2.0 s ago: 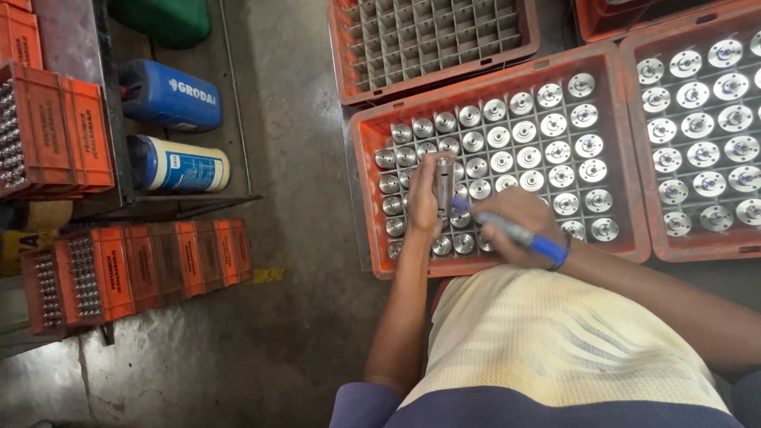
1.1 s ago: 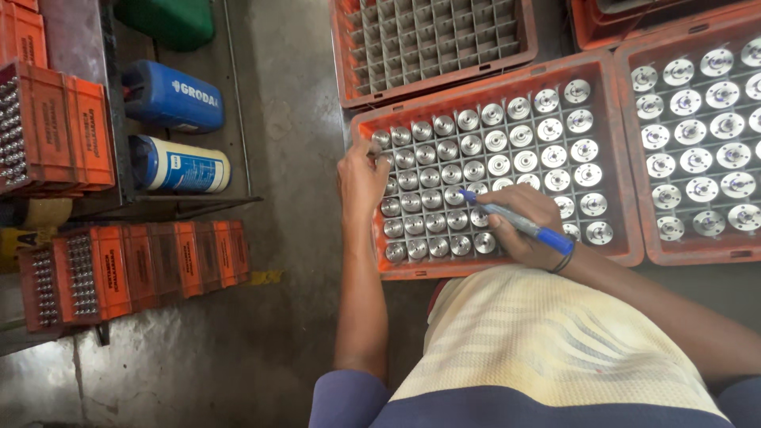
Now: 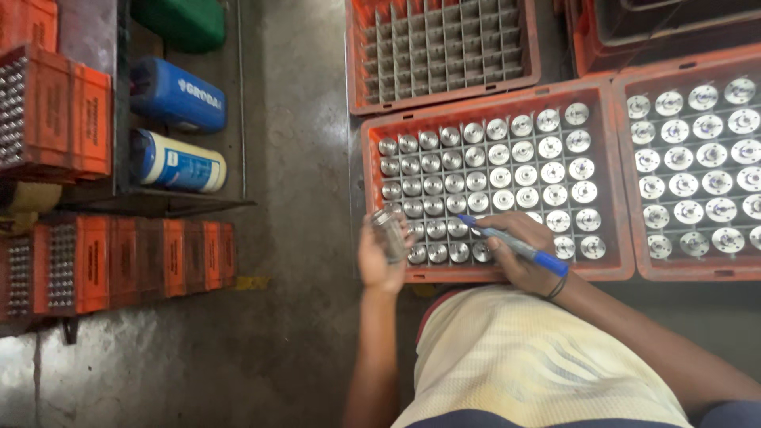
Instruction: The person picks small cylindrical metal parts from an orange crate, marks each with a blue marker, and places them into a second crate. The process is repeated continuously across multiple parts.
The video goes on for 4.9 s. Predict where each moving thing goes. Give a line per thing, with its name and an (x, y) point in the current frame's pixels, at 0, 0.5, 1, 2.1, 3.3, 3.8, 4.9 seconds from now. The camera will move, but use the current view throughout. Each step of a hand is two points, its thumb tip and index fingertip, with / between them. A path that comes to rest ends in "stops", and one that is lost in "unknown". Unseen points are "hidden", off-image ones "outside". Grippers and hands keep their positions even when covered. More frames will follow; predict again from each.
blue marker: (514, 244) (491, 279) (493, 265) (507, 287) (539, 266) (507, 285) (556, 269)
cylindrical metal part: (390, 235) (423, 236) (391, 237) (393, 255) stops
left hand: (365, 215)/(392, 211) (409, 213)/(427, 209) (404, 229)/(394, 223) (433, 205)/(457, 203) (453, 229)/(433, 214) (443, 197)/(470, 201) (468, 234)/(455, 211)
right hand: (490, 238)/(482, 225) (463, 276)/(454, 264) (470, 261)/(461, 247) (484, 280)/(476, 265) (517, 256)/(510, 239) (487, 276)/(479, 263) (530, 255)/(525, 238)

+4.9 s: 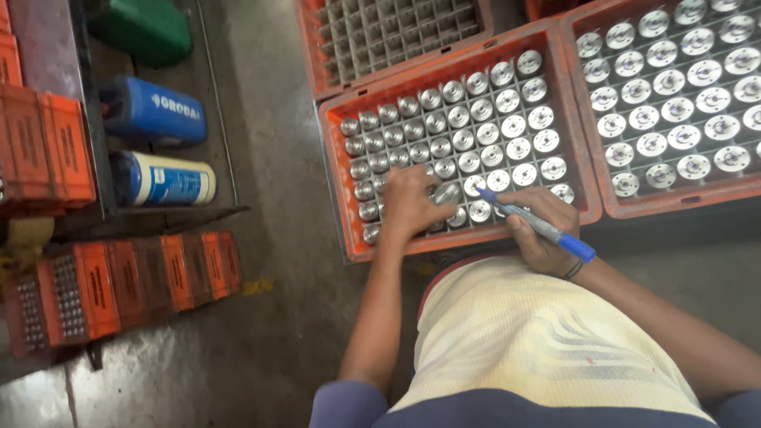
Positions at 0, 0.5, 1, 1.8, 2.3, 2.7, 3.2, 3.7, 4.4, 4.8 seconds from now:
blue marker: (536, 224) (507, 249) (527, 234) (521, 249) (534, 240) (559, 233) (573, 232) (528, 250) (571, 236) (571, 234)
cylindrical metal part: (498, 181) (498, 181) (498, 181) (498, 181) (498, 181) (498, 181) (489, 181) (483, 186) (487, 184) (491, 184)
left hand: (452, 204)/(436, 183) (434, 161)/(459, 165) (454, 185)/(448, 178) (451, 154)/(471, 155) (480, 169)/(477, 162) (472, 200)/(461, 174) (494, 190)/(473, 172) (461, 157)/(490, 168) (489, 190)/(480, 173) (503, 219)/(474, 210)
right hand: (509, 214)/(503, 198) (483, 245)/(473, 232) (503, 223)/(495, 208) (497, 242)/(494, 222) (511, 228)/(505, 212) (535, 219)/(531, 203) (549, 218)/(544, 200) (504, 239)/(499, 224) (545, 220)/(543, 200) (546, 218)/(543, 200)

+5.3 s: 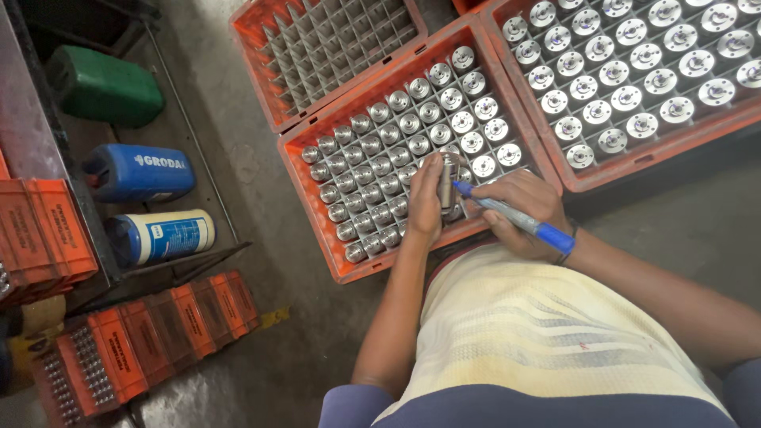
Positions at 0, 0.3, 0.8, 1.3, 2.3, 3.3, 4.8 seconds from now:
blue marker: (514, 216) (511, 236) (545, 220) (542, 217) (538, 222) (494, 243) (477, 204)
cylindrical metal part: (448, 182) (450, 187) (473, 196) (466, 200) (466, 200) (466, 200) hidden
cylindrical metal part: hidden hidden (451, 214) (420, 203) (445, 207) (435, 188) (445, 222)
left hand: (434, 159)/(458, 161) (452, 163)/(449, 155) (446, 198)/(452, 191) (449, 209)/(435, 191) (445, 194)/(443, 194) (416, 173)/(435, 172) (455, 225)/(447, 208)
right hand: (488, 213)/(481, 196) (484, 233)/(479, 220) (519, 210)/(513, 194) (511, 207)/(505, 190) (509, 215)/(501, 198) (470, 242)/(460, 229) (461, 213)/(443, 202)

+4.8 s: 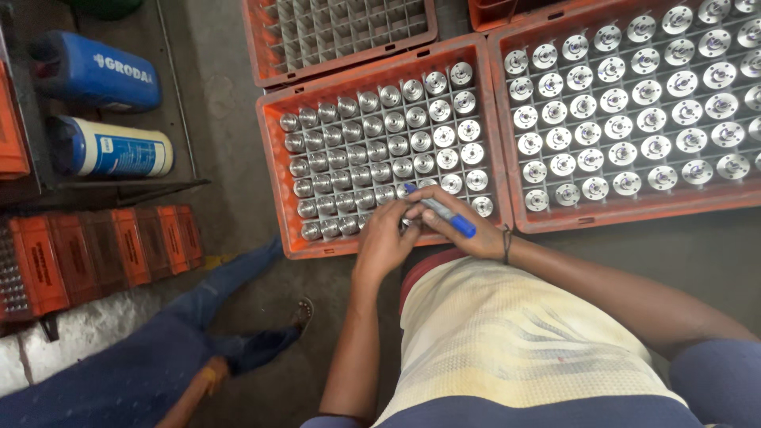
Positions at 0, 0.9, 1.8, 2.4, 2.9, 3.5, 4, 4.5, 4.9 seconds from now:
blue marker: (440, 210) (557, 198) (515, 217) (548, 185) (532, 206) (535, 198) (547, 188) (546, 185) (518, 191)
cylindrical metal part: hidden hidden hidden hidden (424, 144) (454, 164) (443, 163) (455, 156) hidden
left hand: (415, 224)/(412, 206) (451, 173)/(425, 162) (445, 148)/(446, 142) (453, 169)/(432, 150) (401, 130)/(431, 124) (455, 146)/(450, 135) (456, 160)/(436, 145) (436, 146)/(413, 130) (426, 129)/(444, 128)
right hand: (423, 216)/(409, 200) (524, 192)/(522, 177) (498, 205)/(487, 193) (522, 180)/(512, 164) (507, 197)/(497, 182) (505, 200)/(494, 187) (520, 184)/(511, 168) (519, 181)/(509, 165) (492, 194)/(485, 183)

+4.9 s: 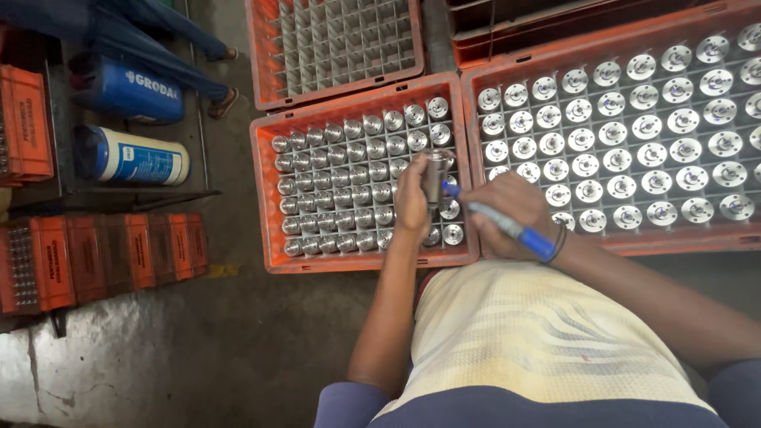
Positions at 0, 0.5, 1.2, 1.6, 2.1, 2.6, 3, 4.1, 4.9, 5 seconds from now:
blue marker: (498, 221) (501, 229) (517, 217) (497, 228) (512, 222) (516, 218) (502, 230) (511, 219) (500, 225) (502, 230)
cylindrical metal part: hidden hidden hidden (436, 177) (443, 185) (416, 165) hidden hidden hidden hidden
cylindrical metal part: (417, 140) (417, 140) (417, 140) (417, 140) (417, 140) (417, 140) (400, 142) (412, 144) (418, 141) (418, 141)
cylindrical metal part: (440, 134) (440, 134) (440, 134) (440, 134) (440, 134) (440, 134) (440, 134) (440, 134) (441, 162) (452, 171)
left hand: (418, 155)/(436, 155) (432, 166)/(438, 156) (449, 175)/(430, 155) (417, 148)/(450, 153) (443, 166)/(443, 156) (430, 167)/(410, 145) (389, 144)/(395, 128) (425, 149)/(406, 125) (421, 139)/(449, 140) (434, 149)/(460, 150)
right hand: (473, 222)/(466, 211) (479, 223)/(471, 209) (492, 211)/(485, 195) (475, 225)/(467, 211) (485, 222)/(477, 208) (491, 212)/(483, 196) (479, 222)/(472, 207) (486, 212)/(479, 198) (478, 217)/(471, 206) (481, 214)/(472, 202)

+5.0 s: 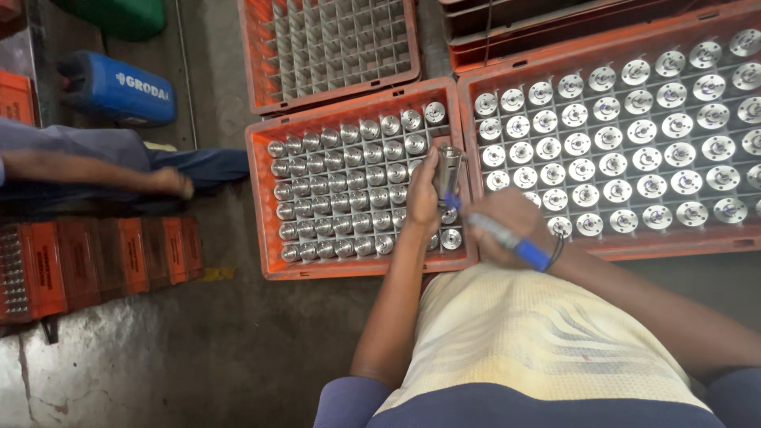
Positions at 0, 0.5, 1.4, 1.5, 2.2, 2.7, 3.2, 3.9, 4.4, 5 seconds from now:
blue marker: (499, 233) (499, 232) (496, 236) (491, 227) (497, 224) (509, 214) (496, 217) (507, 218) (520, 210) (503, 246)
cylindrical metal part: (448, 174) (440, 171) (437, 139) stops
cylindrical metal part: (411, 119) (411, 119) (401, 137) (431, 159) (427, 169) (413, 114) stops
cylindrical metal part: (435, 112) (435, 112) (435, 112) (435, 112) (435, 112) (435, 112) (439, 157) (430, 153) (433, 111) (433, 111)
left hand: (430, 151)/(456, 152) (440, 153)/(447, 146) (387, 120)/(406, 109) (416, 140)/(420, 129) (426, 145)/(434, 145) (443, 124)/(427, 105) (426, 137)/(448, 135) (430, 136)/(437, 139) (410, 171)/(410, 162) (386, 187)/(397, 173)
right hand: (478, 217)/(469, 205) (479, 223)/(472, 208) (474, 224)/(468, 211) (471, 218)/(464, 205) (475, 220)/(467, 206) (486, 209)/(478, 193) (473, 212)/(468, 197) (482, 212)/(475, 198) (495, 202)/(490, 185) (480, 236)/(471, 221)

